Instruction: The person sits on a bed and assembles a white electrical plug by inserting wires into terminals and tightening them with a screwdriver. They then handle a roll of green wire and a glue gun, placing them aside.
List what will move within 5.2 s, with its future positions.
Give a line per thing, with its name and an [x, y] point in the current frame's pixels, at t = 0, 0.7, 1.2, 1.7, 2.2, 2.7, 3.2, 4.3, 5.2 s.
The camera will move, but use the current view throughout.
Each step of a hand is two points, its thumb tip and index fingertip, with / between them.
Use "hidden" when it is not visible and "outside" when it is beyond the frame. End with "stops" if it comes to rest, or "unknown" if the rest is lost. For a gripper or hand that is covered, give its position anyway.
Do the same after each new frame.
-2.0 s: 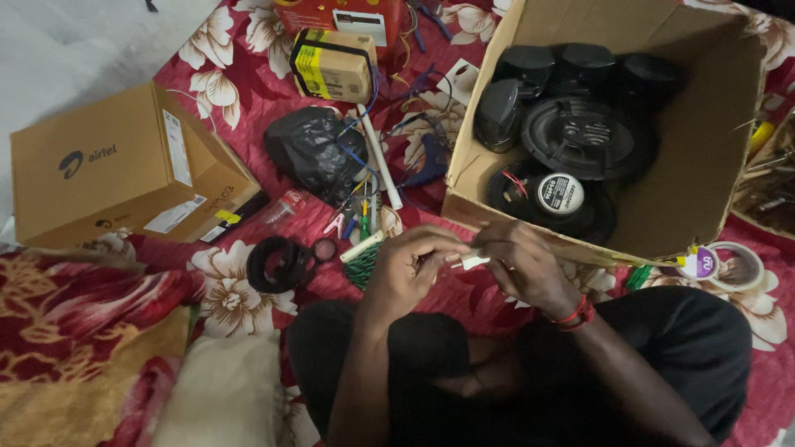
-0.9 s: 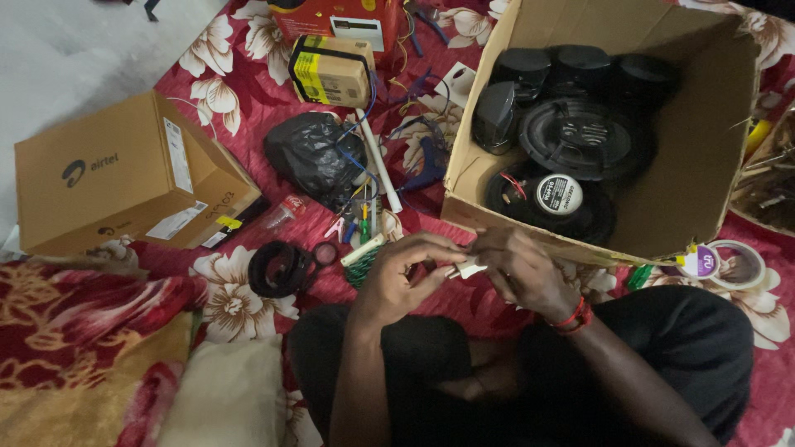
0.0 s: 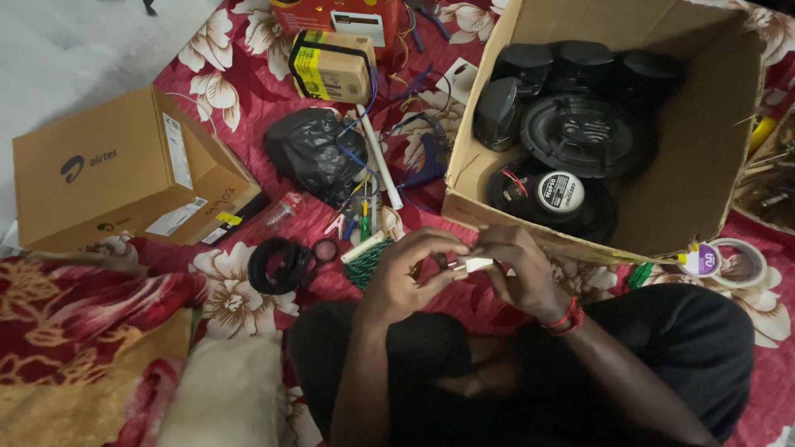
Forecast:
white two-pin electrical plug: [477, 263] [470, 270] [484, 259] [477, 244] [482, 255] [480, 277] [491, 274] [516, 278] [511, 283]
twisted red and black wire: hidden [455, 249] [455, 260] [455, 270] [453, 261] [439, 268] [449, 264] hidden hidden
left hand: [460, 277]/[464, 250] [453, 286]/[444, 243] [468, 275]/[457, 251] [439, 244]/[437, 225] [431, 237]/[448, 220] [416, 229]/[417, 229] [419, 232]/[416, 236] [484, 265]/[495, 254] [487, 274]/[495, 265]
right hand: [480, 259]/[484, 249] [487, 268]/[480, 265] [486, 254]/[489, 240] [472, 256]/[473, 237] [480, 262]/[479, 241] [497, 286]/[478, 270] [488, 281]/[492, 265] [507, 276]/[513, 258] [504, 274]/[510, 262]

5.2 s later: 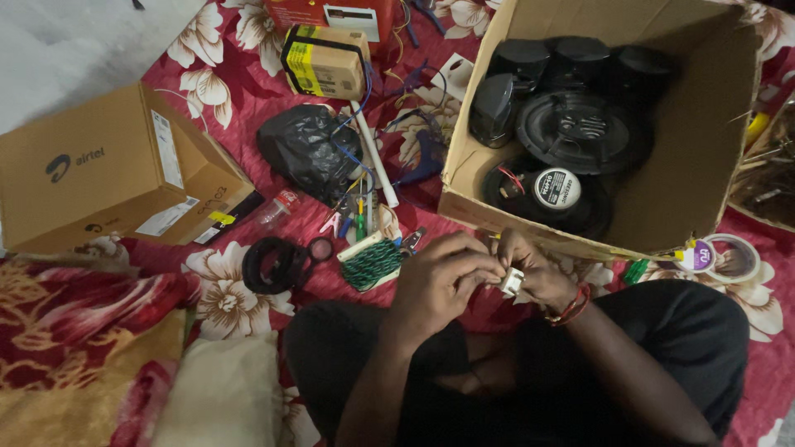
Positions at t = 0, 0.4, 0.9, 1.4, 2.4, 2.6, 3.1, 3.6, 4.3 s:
white two-pin electrical plug: [512, 282] [508, 289] [509, 288] [502, 296] [499, 302] [493, 304] [462, 302] [463, 286] [469, 268]
left hand: [491, 274]/[500, 265] [487, 284]/[495, 275] [490, 286]/[496, 274] [486, 294]/[490, 280] [484, 299]/[483, 281] [481, 295]/[469, 269] [449, 287]/[423, 257] [401, 244]/[406, 222] [411, 249]/[394, 230]
right hand: [504, 273]/[510, 261] [501, 284]/[501, 271] [505, 280]/[503, 272] [496, 295]/[477, 281] [501, 297]/[485, 288] [494, 296]/[482, 289] [473, 300]/[457, 291] [475, 283]/[474, 282] [482, 270]/[477, 265]

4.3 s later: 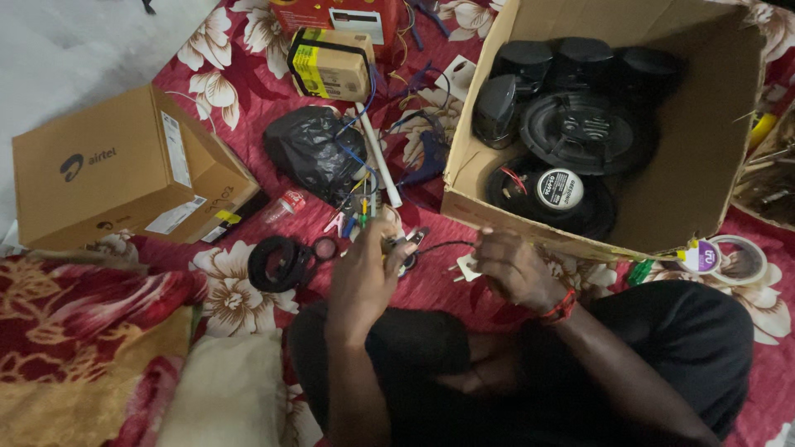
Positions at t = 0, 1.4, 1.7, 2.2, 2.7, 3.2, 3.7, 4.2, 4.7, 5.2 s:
yellow-handled screwdriver: hidden [412, 227] [423, 234] [424, 233] [428, 234] [430, 236] [445, 229] [440, 231] [443, 231] [448, 237]
twisted red and black wire: [445, 245] [447, 244] [458, 244] hidden hidden hidden [466, 242] [465, 243] [465, 245] [454, 247]
left hand: [411, 247]/[394, 228] [410, 231]/[404, 205] [428, 233]/[389, 199] [450, 227]/[409, 199] [454, 225]/[417, 199] [459, 227]/[424, 205] [446, 236]/[438, 185] [443, 235]/[424, 192] [450, 236]/[435, 194] [458, 240]/[445, 197]

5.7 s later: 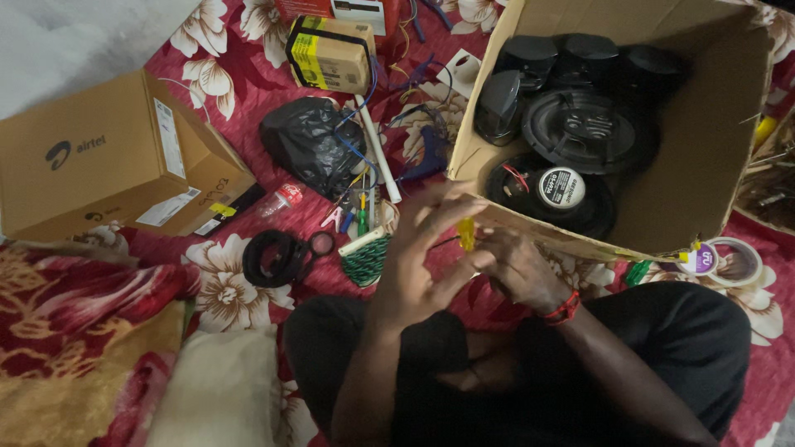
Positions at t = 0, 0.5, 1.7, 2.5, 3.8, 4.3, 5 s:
yellow-handled screwdriver: [467, 236] [462, 237] [469, 239] [470, 237] [468, 236] [458, 236] [446, 224]
left hand: [480, 252]/[475, 207] [454, 225]/[464, 201] [471, 241]/[488, 202] [466, 240]/[473, 203] [487, 250]/[479, 209] [474, 233]/[470, 194] [453, 223]/[445, 188]

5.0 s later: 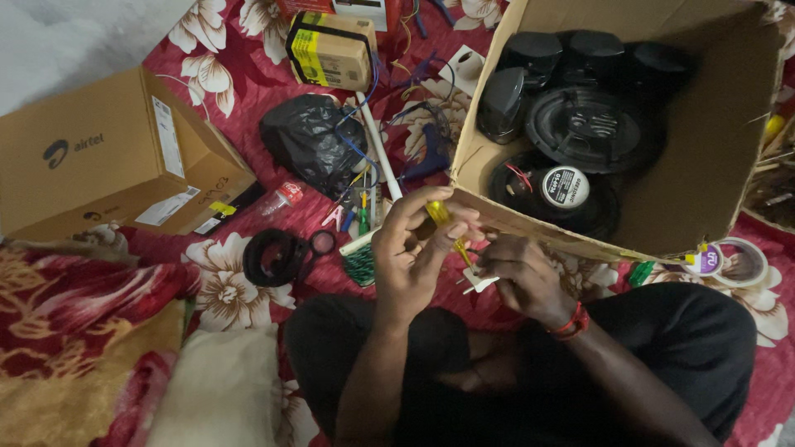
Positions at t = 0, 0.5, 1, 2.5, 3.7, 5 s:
white two-pin electrical plug: [479, 278] [483, 274] [475, 236] [488, 207] [512, 202] [500, 203]
yellow-handled screwdriver: [447, 227] [441, 223] [423, 226] [423, 217] [488, 237] [482, 233]
twisted red and black wire: hidden hidden [450, 268] [456, 257] [495, 232] [491, 243]
left hand: [454, 226]/[446, 191] [446, 214]/[439, 181] [449, 227]/[452, 208] [425, 218]/[411, 205] [489, 247]/[493, 219] [478, 237]/[490, 221]
right hand: [491, 269]/[489, 267] [486, 266]/[487, 259] [476, 239]/[473, 225] [504, 215]/[481, 207] [515, 212]/[496, 184] [497, 215]/[486, 190]

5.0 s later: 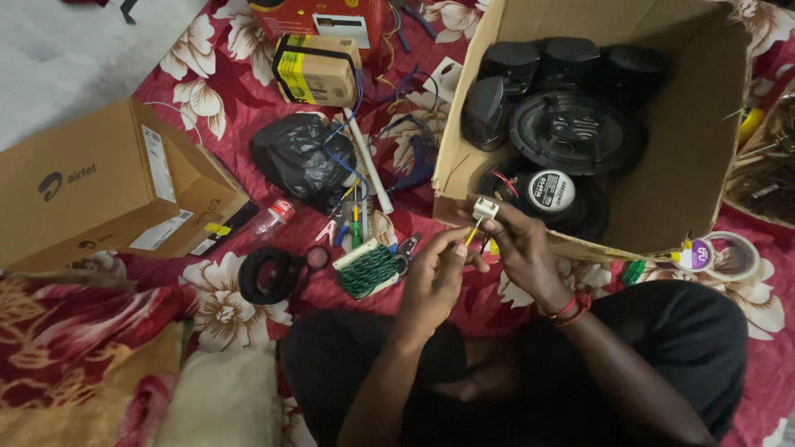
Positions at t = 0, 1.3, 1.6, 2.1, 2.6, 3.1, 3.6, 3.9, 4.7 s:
white two-pin electrical plug: [484, 210] [478, 208] [477, 213] [478, 212] [482, 207] [468, 242] [470, 244] [462, 249] [467, 249]
yellow-handled screwdriver: [468, 240] [461, 240] [458, 244] [460, 245] [467, 239] [426, 237] [424, 238] [423, 240] [423, 245]
twisted red and black wire: [478, 250] [476, 247] hidden hidden hidden hidden [447, 275] [442, 275] [449, 267]
left hand: [464, 244]/[476, 227] [461, 249]/[468, 219] [463, 245]/[471, 221] [461, 252]/[471, 218] [467, 249]/[470, 212] [451, 234]/[456, 223] [449, 245]/[450, 217] [451, 252]/[456, 223] [449, 247]/[452, 236]
right hand: [482, 221]/[471, 197] [484, 221]/[470, 200] [483, 225]/[467, 202] [488, 227]/[470, 202] [490, 225]/[471, 204] [474, 249]/[460, 239] [479, 243]/[461, 252] [473, 255]/[457, 251] [474, 259]/[466, 236]

